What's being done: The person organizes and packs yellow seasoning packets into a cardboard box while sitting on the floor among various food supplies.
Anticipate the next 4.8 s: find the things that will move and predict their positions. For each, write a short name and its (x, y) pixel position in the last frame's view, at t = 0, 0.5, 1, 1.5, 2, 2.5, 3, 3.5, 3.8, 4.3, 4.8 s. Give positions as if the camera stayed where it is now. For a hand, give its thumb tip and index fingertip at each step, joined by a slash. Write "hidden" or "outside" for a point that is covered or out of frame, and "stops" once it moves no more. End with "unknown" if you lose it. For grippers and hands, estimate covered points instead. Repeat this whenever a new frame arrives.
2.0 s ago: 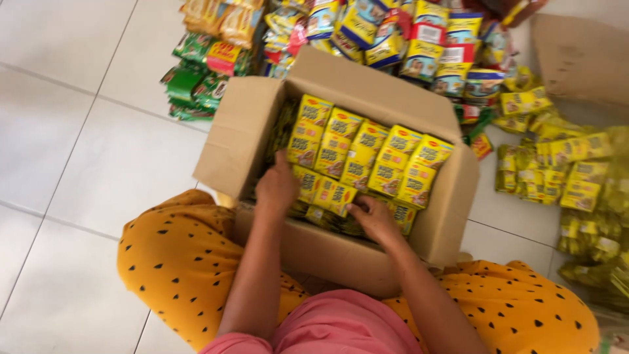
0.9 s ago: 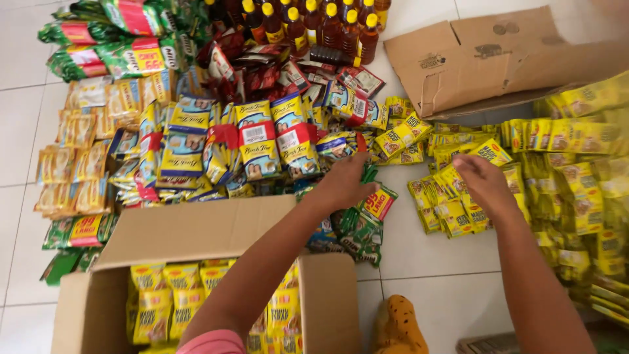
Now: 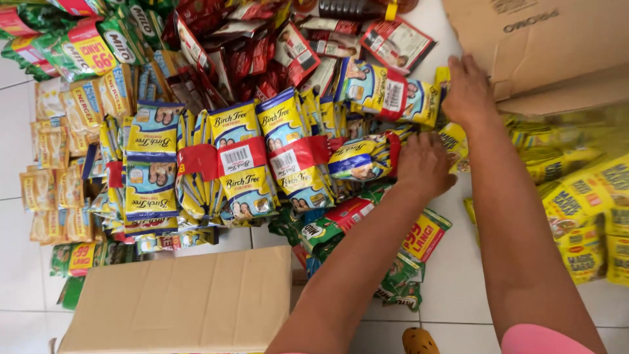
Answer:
yellow Magic Sarap sachet bundle: hidden hidden hidden hidden (516, 324) (516, 324) (516, 324) outside outside outside outside
yellow Magic Sarap sachet bundle: (452, 143) (455, 133) (500, 126) (469, 156) (439, 208) (448, 230) (428, 218) (439, 251) stops
left hand: (454, 174)/(433, 136) (429, 206)/(438, 155) (409, 213)/(409, 190) (432, 275)/(448, 246) (384, 240)/(389, 221) (483, 230)/(462, 170) (415, 228)/(416, 211) (416, 301)/(420, 245) outside/(398, 287) outside outside
right hand: (451, 89)/(455, 56) (419, 111)/(430, 86) (437, 163)/(446, 132) (446, 209)/(428, 180) (418, 264)/(413, 244) (570, 126)/(598, 105) (443, 206)/(471, 169) (455, 269)/(473, 238) (430, 350)/(439, 287) outside outside

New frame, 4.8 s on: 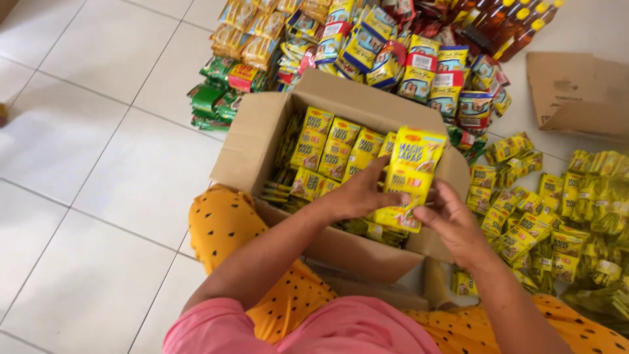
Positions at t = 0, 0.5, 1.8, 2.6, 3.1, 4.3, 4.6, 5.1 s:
yellow Magic Sarap sachet bundle: (409, 179) (403, 196) (401, 216) (385, 215) (380, 207) (374, 207) (368, 206) (365, 207)
left hand: (405, 199)/(392, 156) (390, 212)/(402, 171) (372, 211)/(384, 189) (361, 205)/(364, 191) (362, 190)/(365, 183) (354, 195)/(359, 188) (350, 198)/(361, 182) (409, 197)/(420, 174)
right hand: (418, 210)/(419, 181) (449, 197)/(447, 170) (409, 227)/(427, 208) (400, 216)/(403, 200) (397, 225)/(395, 198) (397, 227)/(394, 200) (400, 212)/(393, 199) (459, 174)/(460, 166)

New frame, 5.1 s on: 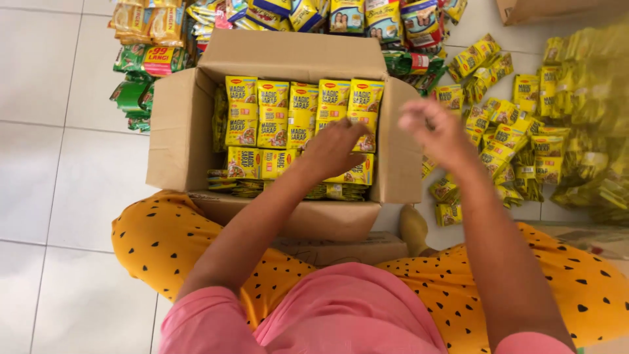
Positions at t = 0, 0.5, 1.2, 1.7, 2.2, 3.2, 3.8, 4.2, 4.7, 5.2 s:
yellow Magic Sarap sachet bundle: hidden hidden (450, 154) (482, 149) (539, 141) (311, 189) (310, 191) (316, 169) (309, 168) (311, 179)
left hand: (363, 159)/(367, 131) (479, 148)/(465, 126) (436, 173)/(427, 162) (467, 160)/(459, 145) (514, 166)/(511, 113) (282, 153)/(288, 136) (285, 168)/(299, 139) (325, 183)/(317, 154) (317, 166)/(321, 157) (299, 182)/(268, 115)
right hand: (404, 121)/(407, 110) (467, 147)/(454, 146) (440, 170)/(438, 173) (480, 156)/(467, 151) (545, 149)/(522, 127) (341, 166)/(313, 171) (340, 159)/(319, 154) (349, 151)/(341, 156) (322, 162)/(322, 148) (329, 174)/(331, 152)

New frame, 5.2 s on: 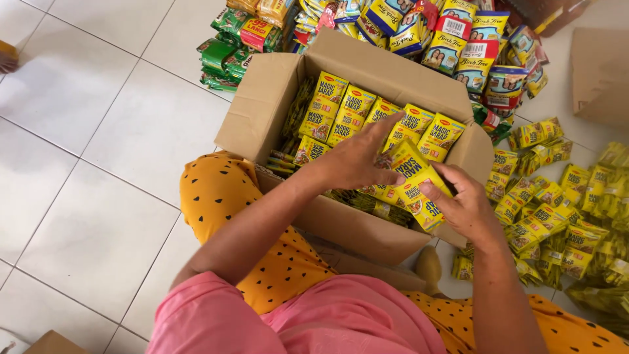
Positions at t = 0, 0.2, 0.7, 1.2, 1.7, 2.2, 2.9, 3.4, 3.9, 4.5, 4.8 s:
yellow Magic Sarap sachet bundle: (420, 185) (415, 192) (396, 203) (394, 212) (385, 210) (385, 213) (386, 215) (385, 212) stops
left hand: (398, 183)/(401, 109) (401, 187)/(410, 142) (382, 183)/(371, 174) (379, 213)/(369, 189) (367, 213)/(366, 191) (365, 203)/(368, 194) (364, 212)/(369, 199) (362, 210)/(374, 199) (418, 202)/(437, 175) (499, 231)/(491, 211) (480, 238)/(469, 211)
right hand: (425, 187)/(427, 167) (423, 193)/(425, 175) (406, 232)/(408, 185) (408, 229)/(405, 201) (400, 221)/(397, 204) (399, 229)/(398, 206) (413, 217)/(404, 208) (416, 216)/(405, 206) (521, 189)/(519, 161) (490, 235)/(487, 237) (478, 238)/(475, 238)

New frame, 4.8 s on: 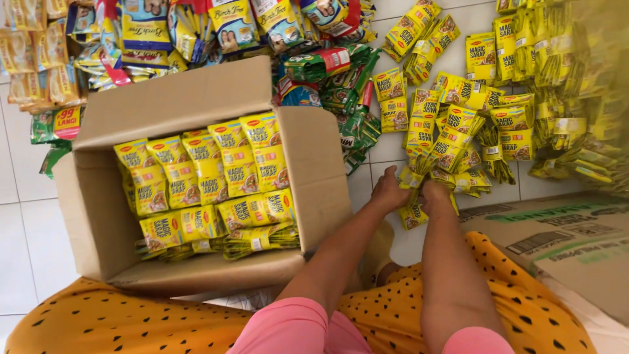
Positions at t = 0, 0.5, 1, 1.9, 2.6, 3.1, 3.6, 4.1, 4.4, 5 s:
yellow Magic Sarap sachet bundle: (411, 180) (382, 165) (385, 134) (133, 266) (124, 278) (148, 284) (178, 277) (183, 274) (179, 277) (185, 271)
left hand: (408, 192)/(390, 166) (398, 187)/(375, 174) (392, 156)/(387, 126) (139, 281)/(167, 239) (100, 299)/(60, 279) (134, 286)/(126, 266) (174, 285)/(169, 268) (170, 272)/(172, 260) (166, 272)/(171, 261) (168, 267)/(173, 258)
right hand: (421, 181)/(419, 183) (389, 175)/(390, 178) (403, 143)/(412, 123) (192, 280)/(187, 218) (198, 223)/(194, 224) (177, 294)/(171, 254) (196, 277)/(186, 263) (197, 278)/(186, 268) (196, 281)/(188, 272) (205, 275)/(195, 268)

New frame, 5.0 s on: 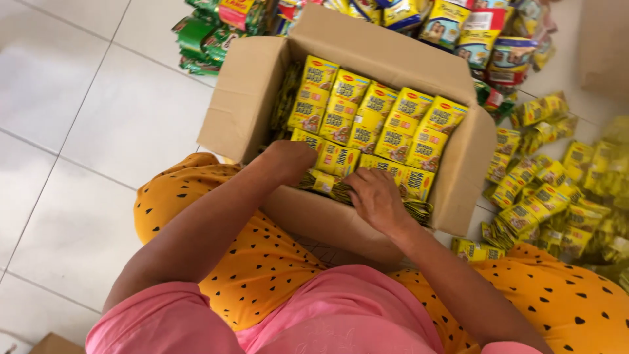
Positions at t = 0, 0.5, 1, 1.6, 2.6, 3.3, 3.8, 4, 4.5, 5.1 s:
yellow Magic Sarap sachet bundle: (533, 209) (533, 209) (533, 209) (531, 195) (561, 167) (535, 121) (418, 102) (400, 85) (386, 67) (379, 62)
left hand: (298, 172)/(303, 166) (375, 159)/(386, 135) (552, 189)/(558, 165) (516, 201)/(512, 185) (551, 183)/(533, 160) (490, 163)/(509, 104) (385, 123)/(404, 73) (368, 94)/(369, 49) (352, 79)/(340, 32) (349, 76)/(340, 31)
right hand: (352, 194)/(349, 183) (496, 196)/(497, 166) outside (529, 209)/(538, 214) (561, 191)/(555, 184) (545, 131)/(541, 103) (453, 107)/(444, 76) (438, 94)/(428, 62) (421, 82)/(420, 49) (433, 69)/(425, 47)

